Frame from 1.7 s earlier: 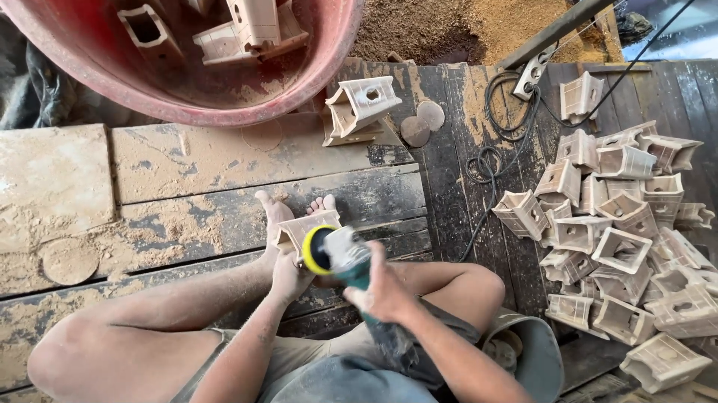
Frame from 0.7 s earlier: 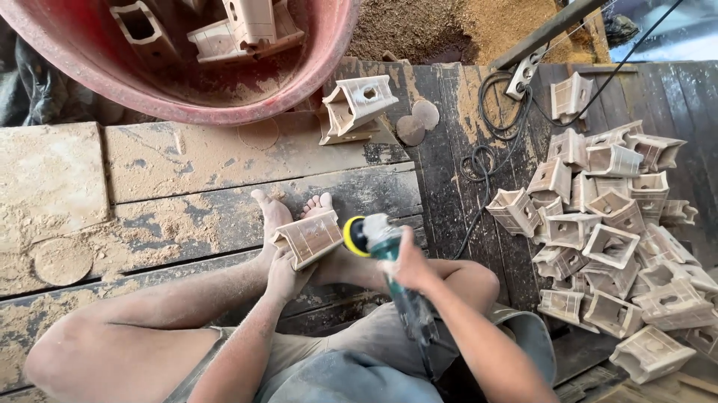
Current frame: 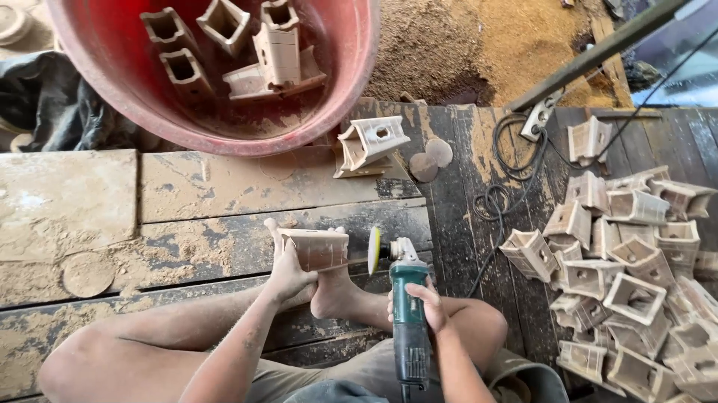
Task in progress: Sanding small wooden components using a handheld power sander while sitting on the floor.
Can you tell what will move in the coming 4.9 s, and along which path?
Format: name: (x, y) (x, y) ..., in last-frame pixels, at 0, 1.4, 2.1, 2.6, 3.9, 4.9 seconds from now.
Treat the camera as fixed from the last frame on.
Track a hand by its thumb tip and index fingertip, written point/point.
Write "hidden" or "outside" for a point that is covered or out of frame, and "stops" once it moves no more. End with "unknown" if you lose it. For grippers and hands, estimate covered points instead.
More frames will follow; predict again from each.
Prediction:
teal power sander with yellow disc: (408, 293) (360, 288) (380, 297) (349, 310) (340, 287) (390, 296)
hollow carved wooden piece: (316, 250) (304, 252) (310, 265) (311, 263) (283, 249) (314, 264)
left hand: (317, 274)/(297, 236) (322, 279)/(312, 275) (314, 286)/(309, 285) (310, 290)/(302, 293) (317, 278)/(313, 259) (323, 287)/(314, 281)
right hand: (410, 290)/(396, 285) (350, 293)/(364, 255) (364, 298)/(381, 264) (344, 322)/(354, 279) (330, 292)/(348, 249) (374, 289)/(394, 258)

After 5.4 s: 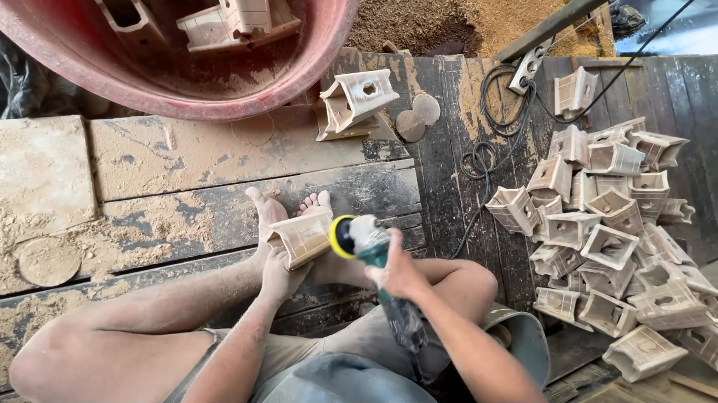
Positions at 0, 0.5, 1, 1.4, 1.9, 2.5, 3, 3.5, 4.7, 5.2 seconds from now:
teal power sander with yellow disc: (384, 266) (360, 277) (416, 271) (423, 268) (413, 262) (418, 250) (415, 257) (421, 254) (345, 253) (334, 259)
hollow carved wooden piece: (304, 237) (301, 239) (303, 239) (305, 249) (276, 232) (625, 232) (529, 163) stops
hollow carved wooden piece: (359, 96) (359, 96) (359, 96) (359, 96) (359, 96) (359, 96) (373, 104) (339, 97) (286, 228) (273, 224)
left hand: (312, 264)/(301, 264) (307, 266)/(303, 263) (308, 275)/(305, 264) (310, 303)/(306, 297) (286, 275)/(281, 234) (667, 277)/outside (429, 133)/(440, 103) (366, 123)/(336, 89) (299, 262)/(284, 221) (307, 258)/(296, 236)
right hand: (364, 270)/(383, 234) (351, 286)/(362, 244) (400, 267)/(429, 239) (415, 263)/(439, 237) (415, 248)/(430, 233) (422, 245)/(426, 231) (418, 250)/(423, 233) (424, 247)/(435, 230) (323, 256)/(349, 211) (321, 266)/(341, 223)

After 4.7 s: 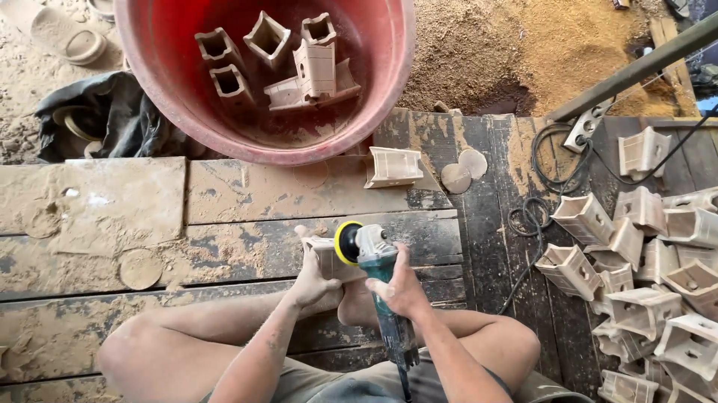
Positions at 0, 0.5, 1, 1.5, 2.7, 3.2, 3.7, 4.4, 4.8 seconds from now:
teal power sander with yellow disc: (381, 280) (371, 284) (389, 291) (407, 298) (391, 307) (369, 325) (426, 305) (372, 287) (412, 285)
hollow carved wooden piece: (329, 255) (318, 250) (330, 253) (337, 259) (336, 260) (344, 264) (341, 261) (317, 250) (338, 250)
left hand: (338, 287)/(328, 247) (345, 282)/(338, 261) (345, 281)/(341, 266) (346, 287)/(339, 277) (347, 289)/(340, 284) (344, 286)/(342, 268) (339, 276)/(337, 254) (344, 281)/(344, 262) (344, 282)/(342, 265)
right hand: (361, 280)/(388, 241) (358, 289)/(379, 251) (371, 293)/(393, 256) (388, 293)/(413, 261) (382, 314)/(394, 272) (362, 339)/(372, 289) (409, 300)/(438, 272) (355, 288)/(378, 245) (392, 279)/(418, 251)

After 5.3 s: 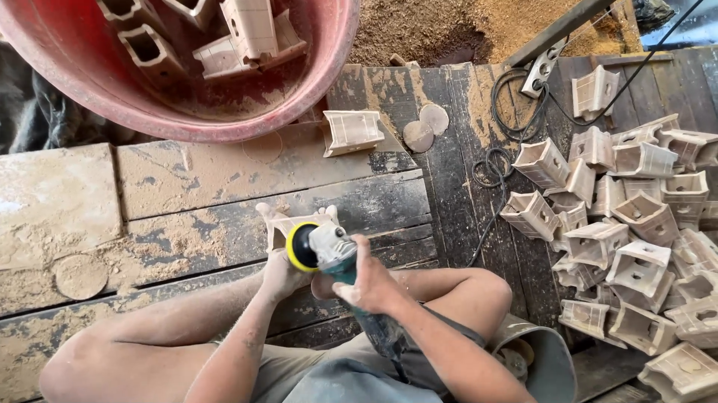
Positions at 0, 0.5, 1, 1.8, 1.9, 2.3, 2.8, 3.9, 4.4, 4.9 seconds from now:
teal power sander with yellow disc: (350, 280) (354, 293) (389, 276) (399, 288) (401, 291) (378, 275) (334, 267) (384, 268) (389, 269) (366, 278)
hollow carved wooden piece: (292, 233) (306, 238) (311, 242) (309, 246) (310, 247) (297, 235) (273, 229) (306, 237) (307, 244) (303, 244)
left hand: (322, 253)/(317, 236) (314, 274)/(306, 267) (319, 272)/(313, 269) (309, 272)/(305, 261) (307, 269)/(304, 254) (306, 261)/(286, 234) (307, 263)/(300, 246) (319, 264)/(303, 261) (308, 269)/(307, 259) (307, 272)/(310, 256)
right hand: (337, 284)/(352, 237) (345, 299)/(359, 252) (369, 278)/(387, 243) (384, 284)/(409, 251) (387, 291)/(409, 255) (364, 277)/(387, 235) (320, 272)/(337, 227) (363, 268)/(385, 233) (377, 270)/(393, 231) (359, 287)/(368, 239)

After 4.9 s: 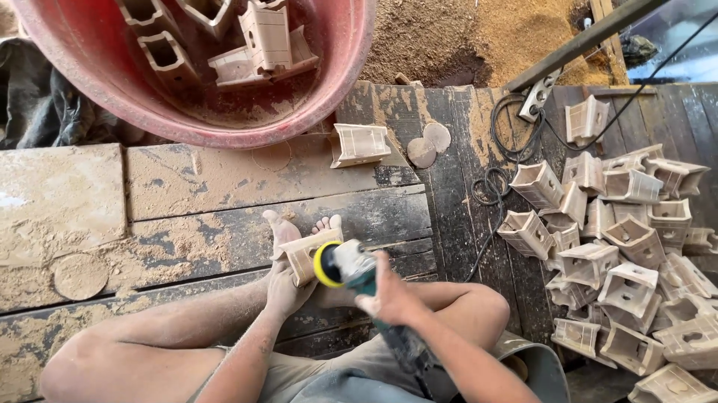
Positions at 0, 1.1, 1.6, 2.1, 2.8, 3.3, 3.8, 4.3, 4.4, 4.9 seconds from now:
teal power sander with yellow disc: (372, 291) (349, 286) (395, 279) (363, 293) (368, 306) (352, 325) (410, 298) (405, 301) (401, 298) (380, 288)
hollow carved wooden piece: (307, 255) (283, 244) (312, 248) (298, 244) (309, 253) (319, 260) (313, 263) (314, 257) (310, 256) (305, 254)
left hand: (310, 283)/(315, 267) (316, 280)/(312, 260) (319, 277)/(313, 260) (326, 285)/(318, 274) (312, 285)/(314, 278) (312, 288)/(315, 275) (316, 292)/(313, 274) (306, 286)/(304, 264) (301, 285)/(296, 256) (310, 282)/(295, 246)
right hand: (365, 300)/(375, 252) (334, 290)/(352, 242) (371, 274)/(396, 240) (349, 299)/(364, 257) (362, 317)/(372, 266) (349, 339)/(355, 287) (400, 297)/(420, 264) (392, 301)/(415, 262) (388, 300)/(411, 258) (367, 291)/(389, 246)

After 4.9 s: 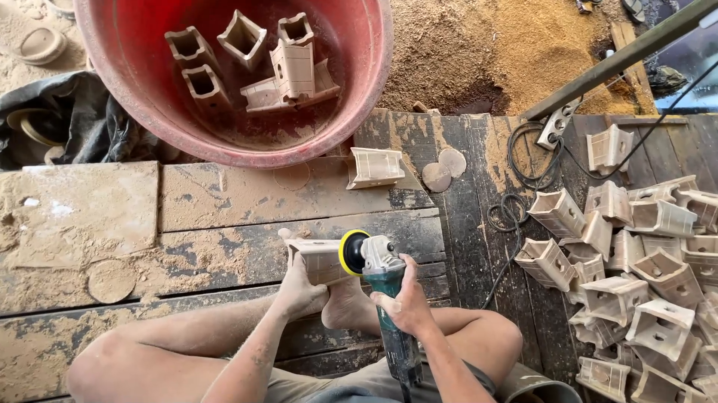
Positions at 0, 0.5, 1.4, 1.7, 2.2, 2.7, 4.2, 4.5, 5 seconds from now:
teal power sander with yellow disc: (389, 296) (358, 293) (404, 299) (372, 315) (442, 304) (457, 295) (463, 305) (459, 301) (457, 293)
hollow carved wooden piece: (319, 260) (299, 253) (331, 265) (328, 263) (323, 270) (380, 167) (648, 223) stops
hollow carved wooden piece: (376, 168) (376, 168) (376, 168) (376, 168) (376, 168) hidden (384, 200) (375, 217) (339, 264)
left hand: (321, 287)/(310, 251) (322, 291)/(323, 271) (329, 297)/(327, 282) (326, 296)/(327, 285) (334, 288)/(326, 262) (412, 184)/(401, 165) (385, 214)/(378, 180) (368, 234)/(367, 206) (331, 280)/(330, 252)
right hand: (376, 298)/(400, 255) (345, 298)/(361, 252) (394, 301)/(413, 261) (367, 329)/(378, 279) (439, 296)/(458, 276) (460, 289)/(471, 275) (467, 300)/(473, 284) (466, 293)/(473, 279) (460, 279)/(467, 265)

